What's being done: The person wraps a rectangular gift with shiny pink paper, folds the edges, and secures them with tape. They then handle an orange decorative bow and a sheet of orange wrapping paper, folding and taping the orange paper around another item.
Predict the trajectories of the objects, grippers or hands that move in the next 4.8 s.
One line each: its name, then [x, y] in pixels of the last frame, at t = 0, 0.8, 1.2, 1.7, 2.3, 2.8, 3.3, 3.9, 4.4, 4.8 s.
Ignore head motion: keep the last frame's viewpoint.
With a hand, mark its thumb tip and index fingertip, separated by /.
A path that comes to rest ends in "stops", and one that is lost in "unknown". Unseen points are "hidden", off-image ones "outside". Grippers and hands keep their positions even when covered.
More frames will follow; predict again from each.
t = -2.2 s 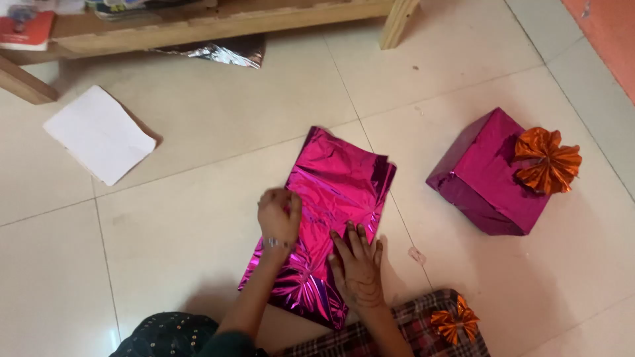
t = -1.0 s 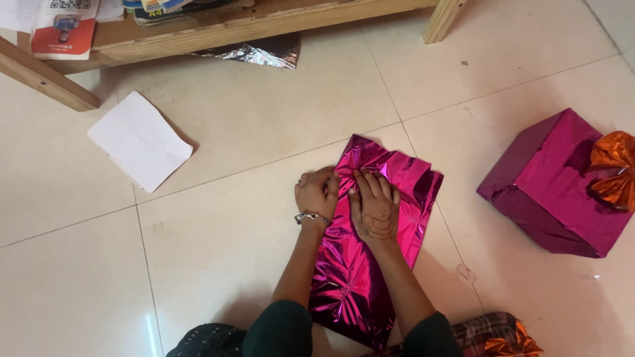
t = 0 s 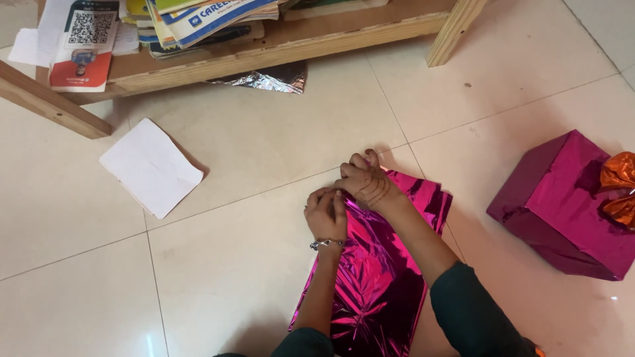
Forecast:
left hand: [338, 194]/[337, 192] [340, 193]/[339, 195] [341, 193]/[340, 193] [341, 193]/[340, 194] [348, 197]/[346, 196] [351, 198]/[351, 199] [352, 200]/[351, 198] [358, 201]/[355, 202] [361, 202]/[359, 202] [363, 202]/[361, 201]
right hand: [346, 189]/[341, 192] [358, 182]/[335, 174] [345, 183]/[347, 184] [361, 173]/[362, 177] [366, 182]/[366, 183] [402, 164]/[392, 161] [359, 190]/[356, 186] [374, 192]/[372, 185] [439, 215]/[461, 216] [425, 217]/[446, 217]

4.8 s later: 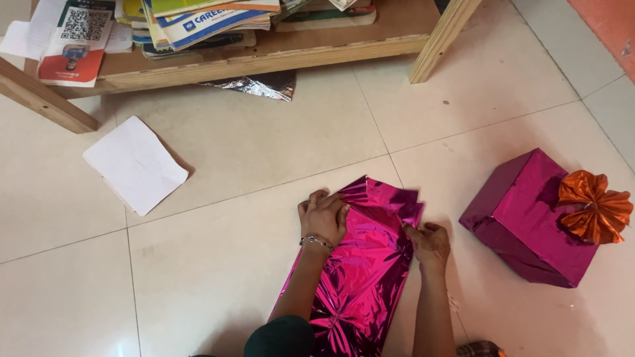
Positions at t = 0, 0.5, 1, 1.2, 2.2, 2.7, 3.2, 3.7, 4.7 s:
left hand: [346, 208]/[345, 206] [345, 208]/[344, 208] [346, 208]/[344, 209] [346, 208]/[344, 209] [345, 208]/[343, 208] [347, 208]/[346, 208] [351, 211]/[350, 205] [357, 198]/[354, 198] [362, 198]/[356, 197]
right hand: [405, 226]/[424, 227] [402, 226]/[421, 228] [421, 219]/[419, 219] [407, 224]/[413, 222] [392, 222]/[402, 211] [388, 219]/[398, 205] [387, 220]/[407, 198] [385, 222]/[406, 200] [391, 215]/[399, 205]

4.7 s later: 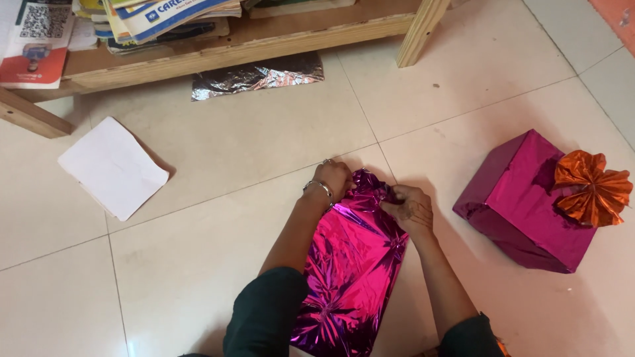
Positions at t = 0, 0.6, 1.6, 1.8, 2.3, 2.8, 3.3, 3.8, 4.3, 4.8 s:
flat gift in shiny pink paper: [345, 263] [336, 273] [334, 282] [334, 280] [335, 280] [333, 282] stops
left hand: [352, 188]/[347, 186] [339, 211]/[341, 208] [317, 256]/[312, 254] [316, 256]/[312, 255] [317, 258]/[318, 257] [344, 257]/[340, 255] [344, 251]/[343, 247] [350, 254]/[347, 245] [348, 245]/[343, 243] [339, 242]/[326, 234]
right hand: [381, 204]/[390, 193] [382, 235]/[382, 220] [371, 261]/[365, 250] [367, 265]/[363, 252] [363, 243]/[342, 225] [357, 241]/[337, 231] [358, 243]/[337, 231] [360, 245]/[338, 228] stops

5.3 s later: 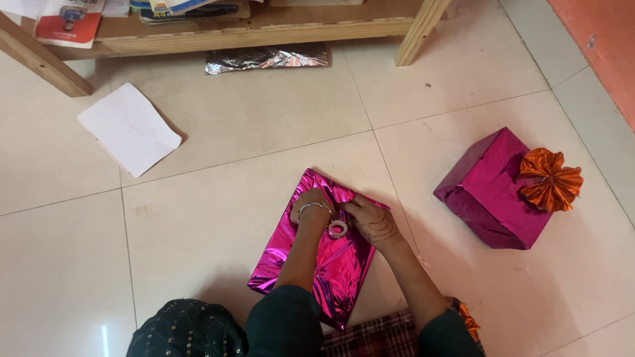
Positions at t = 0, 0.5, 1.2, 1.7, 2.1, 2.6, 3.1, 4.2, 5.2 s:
small roll of clear tape: [337, 229] [333, 230] [323, 228] [324, 230] [324, 232] [326, 237] [325, 231] [330, 227] hidden
left hand: [333, 211]/[316, 201] [339, 212]/[318, 206] [331, 209]/[321, 223] [330, 215]/[324, 216] [319, 219]/[332, 218] [328, 227]/[333, 223] [335, 207]/[319, 210] [338, 205]/[320, 214] [328, 211]/[308, 213]

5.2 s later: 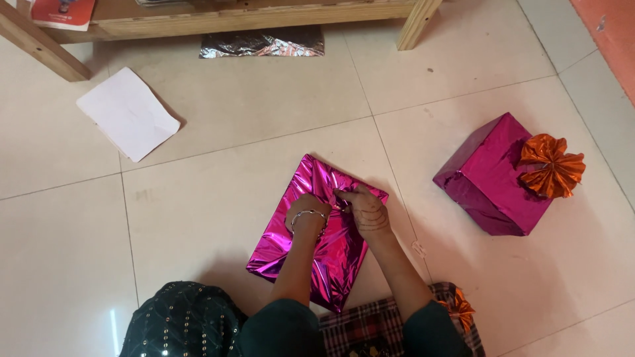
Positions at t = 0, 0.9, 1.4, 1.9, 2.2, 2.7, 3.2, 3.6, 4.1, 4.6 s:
small razor blade: [419, 249] [419, 249] [419, 249] [419, 249] [419, 249] [420, 244] [423, 249] [372, 225] [333, 207] [331, 211]
left hand: [329, 203]/[309, 205] [330, 212]/[325, 230] [330, 208]/[315, 222] [333, 208]/[317, 224] [329, 209]/[317, 223] [326, 210]/[323, 221] [328, 211]/[324, 224] [333, 212]/[328, 224] stops
right hand: [350, 204]/[337, 194] [333, 206]/[340, 192] [333, 206]/[341, 192] [330, 207]/[342, 193] [330, 209]/[341, 194] [423, 250]/[430, 237] [421, 255]/[427, 249] [374, 224]/[373, 215] [337, 210]/[337, 202] [336, 213]/[336, 205]

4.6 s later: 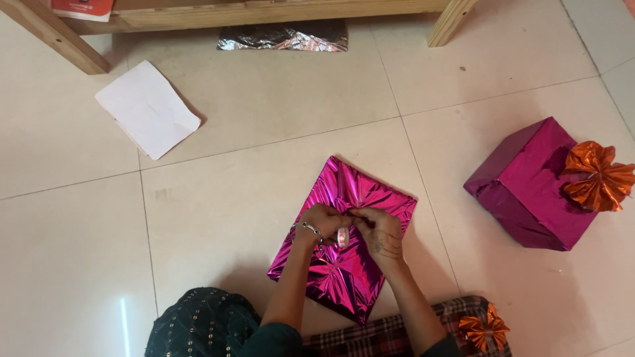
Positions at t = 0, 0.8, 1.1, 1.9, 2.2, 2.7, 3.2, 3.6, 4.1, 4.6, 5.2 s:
flat gift in shiny pink paper: [343, 239] [341, 237] [342, 237] [346, 234] [347, 235] [362, 244] [368, 240] [395, 207] [340, 238] [346, 231] [352, 224]
small roll of clear tape: [342, 237] [330, 267] [289, 275] [296, 252] [302, 249] [305, 256] [308, 252] [295, 238] [255, 228] [280, 233] [293, 240]
small razor blade: [350, 215] [427, 243] stops
left hand: [350, 220]/[343, 227] [338, 250]/[335, 253] [291, 249]/[296, 260] [294, 229]/[294, 243] [299, 225]/[294, 217] [304, 232]/[304, 241] [307, 231]/[309, 242] [288, 219]/[298, 232] [241, 215]/[253, 217] [269, 212]/[280, 225] [288, 217]/[290, 212]
right hand: [354, 217]/[355, 208] [364, 230]/[368, 207] [344, 256]/[350, 235] [330, 300]/[334, 268] [371, 274]/[408, 253] [399, 262]/[398, 247] [406, 254]/[415, 234] [412, 248]/[423, 213] [346, 284]/[335, 256] [341, 286]/[343, 258] [389, 286]/[401, 264]

